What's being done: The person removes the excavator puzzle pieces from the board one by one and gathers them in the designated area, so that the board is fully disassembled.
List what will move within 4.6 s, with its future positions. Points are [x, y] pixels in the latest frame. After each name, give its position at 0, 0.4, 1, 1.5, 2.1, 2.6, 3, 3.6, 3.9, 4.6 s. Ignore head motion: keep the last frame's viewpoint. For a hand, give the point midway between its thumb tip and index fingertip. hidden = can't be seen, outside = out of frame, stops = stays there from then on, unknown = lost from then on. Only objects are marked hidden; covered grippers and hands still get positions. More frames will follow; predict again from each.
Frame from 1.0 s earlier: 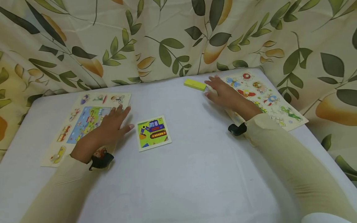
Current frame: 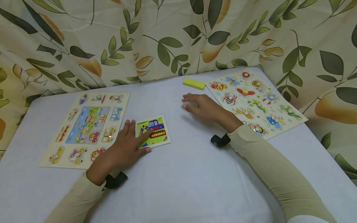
small excavator puzzle board: [152, 133] [154, 133] [158, 134] [162, 134] stops
green excavator-arm corner piece: [142, 128] [145, 127] [149, 127] [152, 127] stops
blue excavator-cab edge piece: [151, 125] [153, 125] [158, 125] [162, 125] stops
green and blue cab corner piece: [159, 122] [161, 123] [165, 124] [168, 125] hidden hidden hidden hidden hidden hidden
right hand: [188, 104] [185, 105] [176, 108] [164, 118] [157, 122] [155, 122] [156, 122] [155, 123] [154, 123] [157, 124]

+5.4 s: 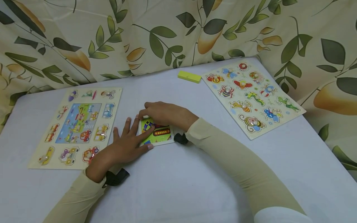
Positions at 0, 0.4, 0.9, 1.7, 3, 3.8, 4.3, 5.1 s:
green excavator-arm corner piece: [146, 123] [146, 123] [146, 123] [146, 123] [152, 118] [177, 116] [182, 115] [181, 113]
right hand: [151, 122] [152, 120] [151, 122] [149, 117] [155, 113] [178, 111] [183, 110] [185, 109]

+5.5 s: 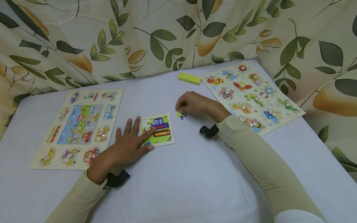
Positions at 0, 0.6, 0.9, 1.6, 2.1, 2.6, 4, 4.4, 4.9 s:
left hand: [160, 137] [167, 135] stops
right hand: [185, 111] [185, 110] [183, 105] [172, 104] [163, 115] [159, 120] stops

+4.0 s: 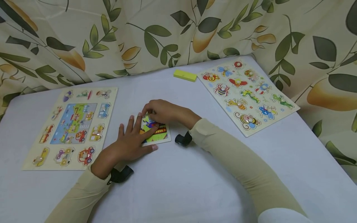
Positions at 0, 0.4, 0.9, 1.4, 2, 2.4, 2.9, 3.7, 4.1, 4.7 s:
blue excavator-cab edge piece: [150, 120] [150, 120] [150, 119] [150, 118] [152, 116] [155, 114] [166, 111] [182, 108] [189, 108] [190, 109]
right hand: [153, 117] [154, 116] [154, 117] [155, 115] [157, 113] [161, 110] [171, 106] [186, 104] [192, 104] [194, 105]

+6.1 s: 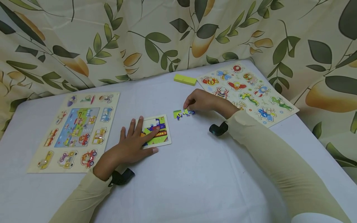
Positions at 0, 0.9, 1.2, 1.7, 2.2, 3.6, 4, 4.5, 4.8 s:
right hand: [193, 109] [188, 106] [186, 105] [180, 107] [171, 113] [165, 122] stops

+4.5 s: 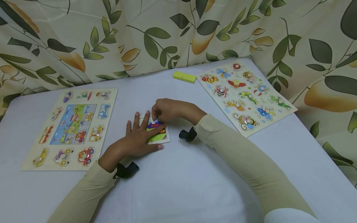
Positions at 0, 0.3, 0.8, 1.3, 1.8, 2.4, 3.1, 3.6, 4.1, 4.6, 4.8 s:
green and blue cab corner piece: [157, 120] [157, 120] [158, 119] [159, 118] [161, 115] [169, 114] [182, 110] [192, 110] [198, 109] [201, 108] [202, 108]
right hand: [164, 121] [163, 119] [163, 117] [163, 115] [164, 111] [170, 109] [185, 106] [195, 106] [202, 105] [205, 104] [205, 104]

